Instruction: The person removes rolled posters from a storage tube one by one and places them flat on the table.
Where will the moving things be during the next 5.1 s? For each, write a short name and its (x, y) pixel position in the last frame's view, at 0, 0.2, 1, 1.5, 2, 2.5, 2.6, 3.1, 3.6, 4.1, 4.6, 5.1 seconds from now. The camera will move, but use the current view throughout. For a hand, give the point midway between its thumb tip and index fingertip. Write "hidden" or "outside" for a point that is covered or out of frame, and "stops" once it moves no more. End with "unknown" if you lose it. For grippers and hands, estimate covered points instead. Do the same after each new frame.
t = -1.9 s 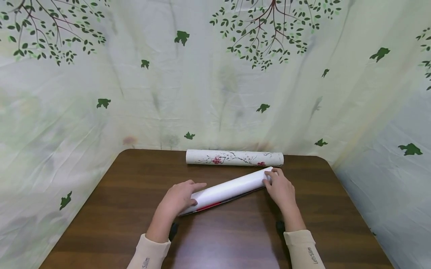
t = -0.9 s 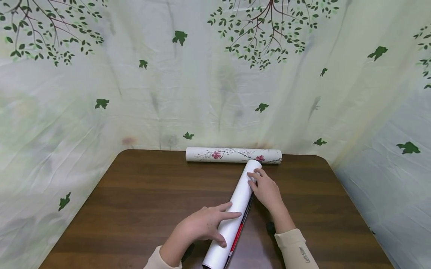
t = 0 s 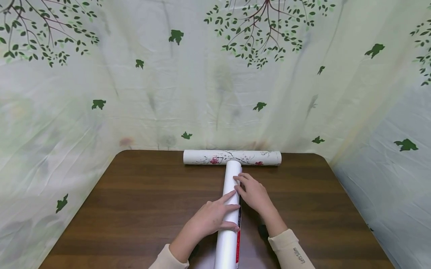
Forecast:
racing poster with white back: (230, 215) (228, 215) (225, 215) (223, 215) (227, 215) (229, 215) (229, 215) (231, 215) (236, 215) stops
left hand: (233, 218) (231, 217) (223, 214) (222, 214) (223, 214) (219, 209) (220, 210) (212, 209) (214, 211) (210, 210) (205, 210) (205, 208)
right hand: (228, 182) (229, 183) (226, 197) (230, 196) (239, 196) (243, 196) (244, 196) (248, 195) (254, 196) (258, 195) (262, 195) (269, 194)

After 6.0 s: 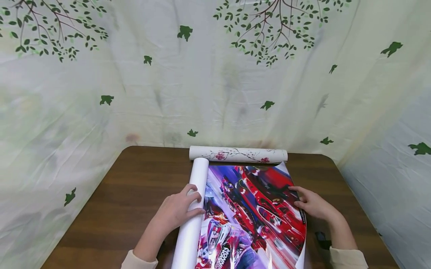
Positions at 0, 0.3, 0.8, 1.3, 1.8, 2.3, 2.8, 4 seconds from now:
racing poster with white back: (243, 215) (245, 216) (245, 216) (244, 216) (242, 217) (239, 217) (231, 217) (235, 214)
left hand: (196, 207) (198, 209) (191, 211) (187, 208) (179, 207) (168, 199) (150, 194) (138, 190)
right hand: (284, 195) (288, 198) (292, 198) (293, 198) (297, 199) (298, 199) (298, 202) (319, 198)

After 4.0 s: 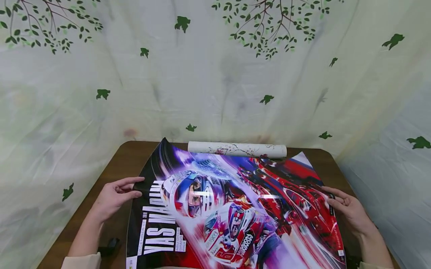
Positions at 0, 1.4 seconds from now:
left hand: (136, 186) (145, 202)
right hand: (318, 193) (309, 208)

